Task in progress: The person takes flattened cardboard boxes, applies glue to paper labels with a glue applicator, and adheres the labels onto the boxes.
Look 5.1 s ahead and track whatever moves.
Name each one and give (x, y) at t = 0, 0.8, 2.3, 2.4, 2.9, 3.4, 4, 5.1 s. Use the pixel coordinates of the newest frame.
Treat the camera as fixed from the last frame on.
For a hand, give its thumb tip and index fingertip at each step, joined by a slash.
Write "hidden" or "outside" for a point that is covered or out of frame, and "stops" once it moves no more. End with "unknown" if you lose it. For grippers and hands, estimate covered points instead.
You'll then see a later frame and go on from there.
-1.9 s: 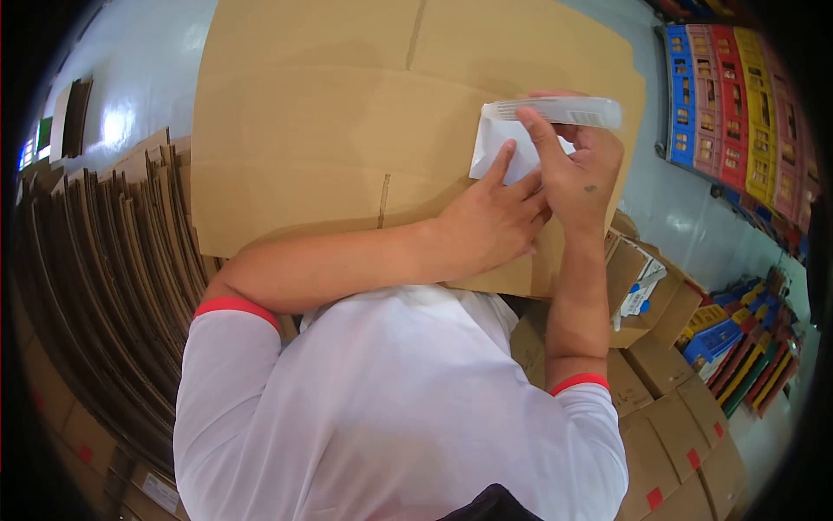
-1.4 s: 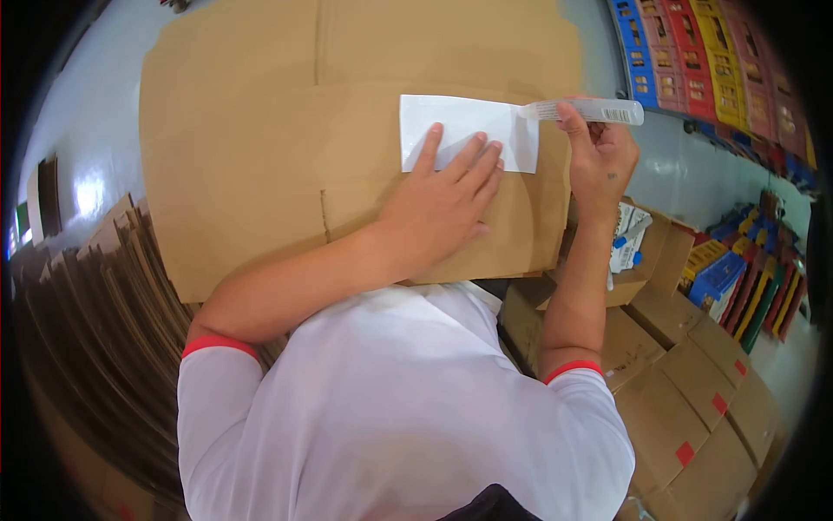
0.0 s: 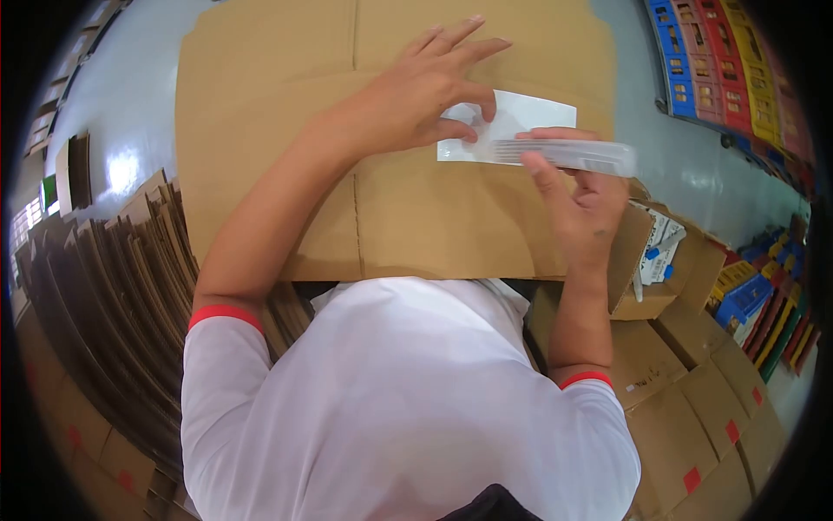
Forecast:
clear glue applicator tube: (560, 155) (627, 177) (602, 111) (638, 130) (599, 136) (592, 135) (569, 130) (606, 158)
white printed biscuit label: (508, 126) (508, 126) (437, 20) (476, 57) (510, 126) stops
left hand: (466, 120)/(476, 109) (471, 139)/(487, 120) outside (380, 20)/(386, 5) (458, 111)/(439, 99) (464, 114)/(450, 84) (440, 119)/(442, 66) (438, 208)/(444, 134)
right hand: (532, 154)/(542, 134) (604, 171)/(611, 163) (562, 80)/(557, 88) (586, 100)/(586, 107) (582, 133)/(592, 140) (575, 135)/(591, 138) (566, 135)/(575, 115) (619, 133)/(621, 121)

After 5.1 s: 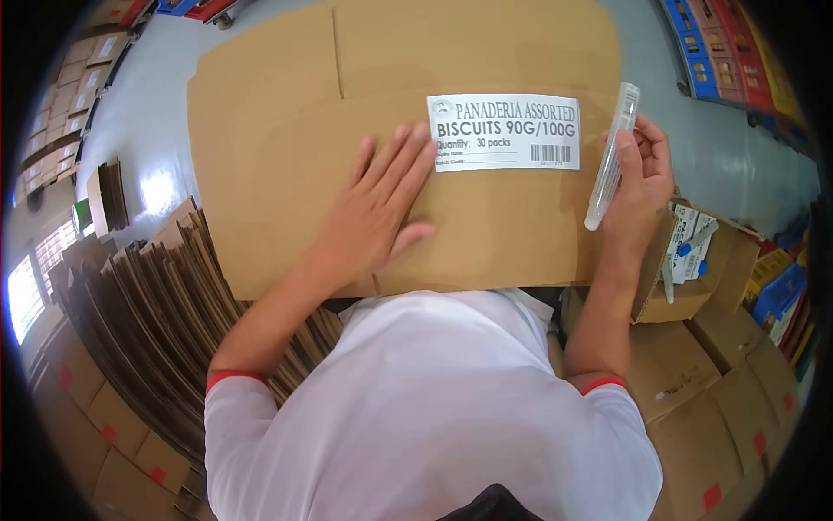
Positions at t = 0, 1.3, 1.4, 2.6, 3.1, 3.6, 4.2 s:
clear glue applicator tube: (612, 156) (630, 188) (637, 188) (626, 155) (594, 154) (770, 299) hidden
white printed biscuit label: (504, 132) (502, 138) (497, 138) (48, 370) (71, 406) hidden hidden
flattened cardboard box: (377, 148) (321, 156) (275, 156) (80, 411) (105, 443) hidden hidden
left hand: (440, 225)/(438, 151) (138, 236)/(161, 188) (120, 284)/(155, 216) (112, 431)/(99, 413) (95, 376)/(70, 380) (113, 238)/(86, 234) (226, 135)/(207, 101)
right hand: (622, 128)/(625, 113) (637, 150)/(627, 132) (650, 150)/(635, 132) (664, 114)/(614, 74) (627, 105)/(569, 68) (772, 262)/(773, 248) (658, 207)/(667, 218)

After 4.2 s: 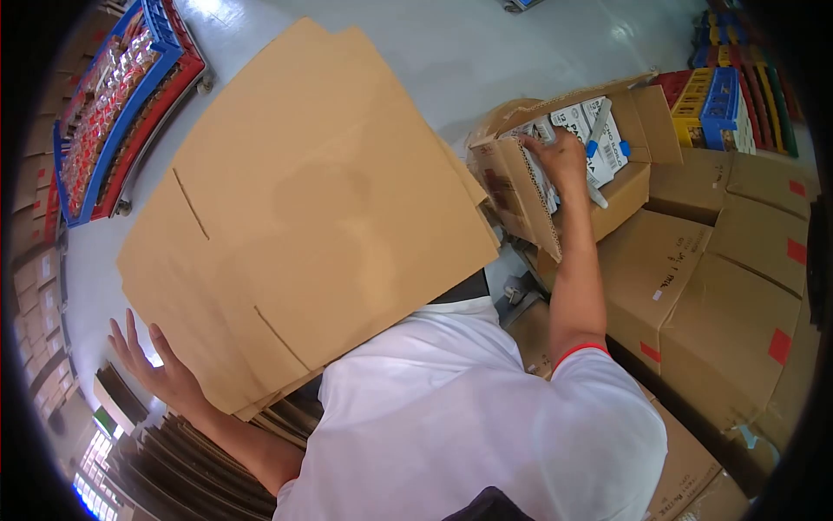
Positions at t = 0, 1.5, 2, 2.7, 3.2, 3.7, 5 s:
clear glue applicator tube: hidden (377, 243) (376, 240) (340, 256) (337, 238) (359, 170) (674, 165)
white printed biscuit label: hidden (313, 233) (239, 207) (226, 208) (226, 213) (278, 255) (377, 250)
bunch of white printed labels: (540, 141) (303, 233) (232, 208) (219, 209) (219, 210) (255, 217) (588, 153)
left hand: (149, 326)/(127, 310) (282, 235)/(287, 226) (200, 234)/(216, 238) (188, 251)/(202, 251) (193, 262)/(201, 254) (215, 267)/(219, 261) (302, 260)/(305, 252)
right hand: (519, 138)/(540, 138) (330, 219)/(299, 172) (345, 212)/(306, 160) (325, 227)/(275, 178) (321, 215)/(275, 165) (296, 209)/(286, 165) (622, 133)/(623, 145)

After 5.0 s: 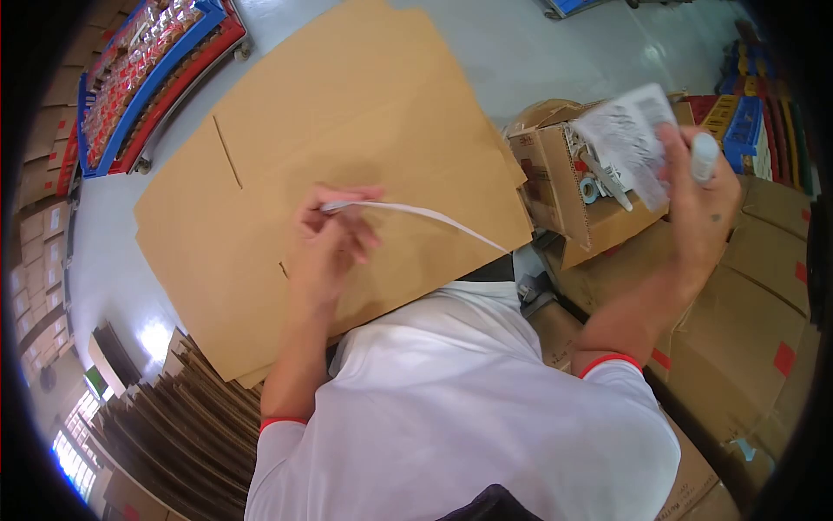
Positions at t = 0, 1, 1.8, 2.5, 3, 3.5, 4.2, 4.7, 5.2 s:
clear glue applicator tube: (703, 159) (440, 61) (374, 110) (306, 187) (308, 184) (309, 118) (442, 71) (446, 77) (474, 105)
white printed biscuit label: (423, 212) (386, 157) (377, 150) stops
left hand: (347, 211)/(351, 203) (318, 162)/(345, 150) (418, 246)/(390, 181) (418, 248)/(394, 197) (418, 246)/(394, 194) (416, 219)/(396, 179) (417, 218)/(400, 167) (408, 217)/(385, 165) (345, 182)/(349, 165)
right hand: (661, 126)/(660, 138) (503, 50)/(454, 42) (358, 110)/(360, 93) (299, 207)/(296, 200) (295, 200)/(296, 193) (290, 143)/(297, 131) (418, 76)/(425, 73) (423, 85)/(428, 81) (449, 115)/(451, 107)

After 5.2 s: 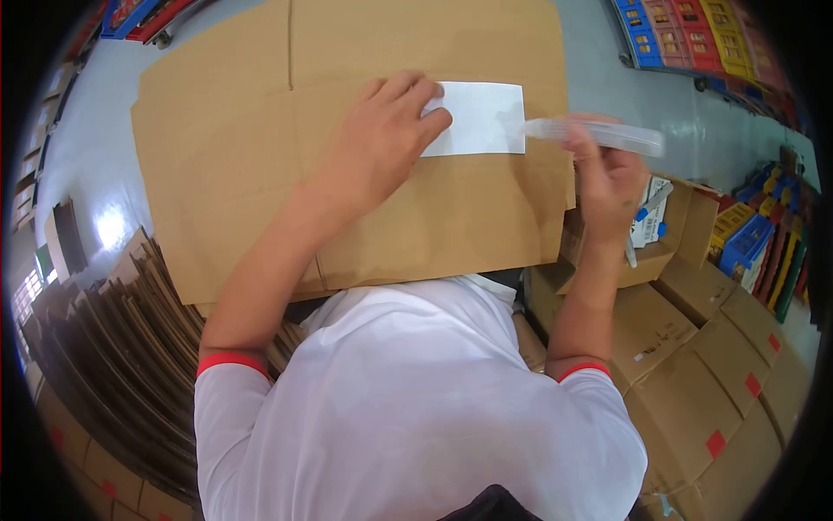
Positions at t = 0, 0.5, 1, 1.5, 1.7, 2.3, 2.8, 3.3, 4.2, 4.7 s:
clear glue applicator tube: (595, 134) (450, 132) (544, 133) (626, 154) (573, 151) (508, 112) (552, 99) (550, 119) (574, 112) (447, 130)
white printed biscuit label: (456, 119) (456, 119) (456, 119) (456, 119) (454, 117) (316, 35) (369, 60) (458, 120) stops
left hand: (418, 135)/(433, 120) (403, 122)/(413, 104) (411, 127)/(416, 104) (408, 127)/(417, 109) (454, 149)/(459, 114) (297, 33)/(271, 10) (282, 59)/(281, 41) (394, 124)/(372, 121) (389, 141)/(382, 82) (340, 116)/(324, 62)
right hand: (569, 129)/(571, 122) (410, 148)/(412, 134) (507, 136)/(512, 127) (606, 139)/(600, 132) (557, 147)/(562, 141) (471, 95)/(464, 94) (494, 79)/(495, 87) (528, 120)/(541, 119) (560, 105)/(563, 95) (432, 116)/(441, 99)

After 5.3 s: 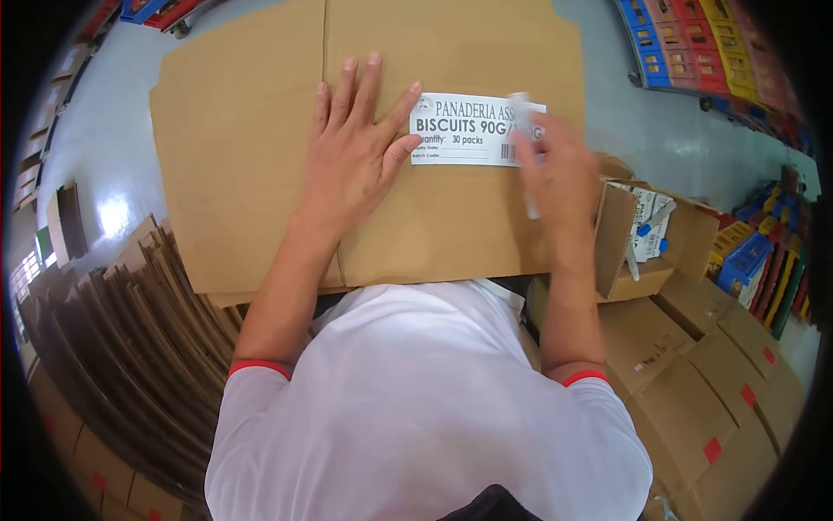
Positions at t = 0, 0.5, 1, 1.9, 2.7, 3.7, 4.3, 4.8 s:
clear glue applicator tube: (525, 154) (583, 157) (595, 166) (609, 155) (598, 164) (526, 145) (532, 153) (617, 177)
flattened cardboard box: (357, 138) (357, 138) (357, 138) (261, 151) (248, 36) (106, 486) (106, 486) hidden
white printed biscuit label: (478, 129) (478, 129) (478, 129) (480, 125) (412, 6) hidden hidden hidden
left hand: (412, 135)/(415, 90) (423, 217)/(421, 150) (535, 252)/(561, 188) (47, 316)/(74, 192) (300, 161)/(308, 132) (73, 438)/(51, 399) unknown
right hand: (529, 137)/(544, 121) (588, 133)/(589, 120) (613, 146)/(608, 132) (630, 138)/(616, 117) (620, 146)/(603, 114) (548, 114)/(520, 90) (550, 122)/(532, 101) (645, 164)/(630, 134)

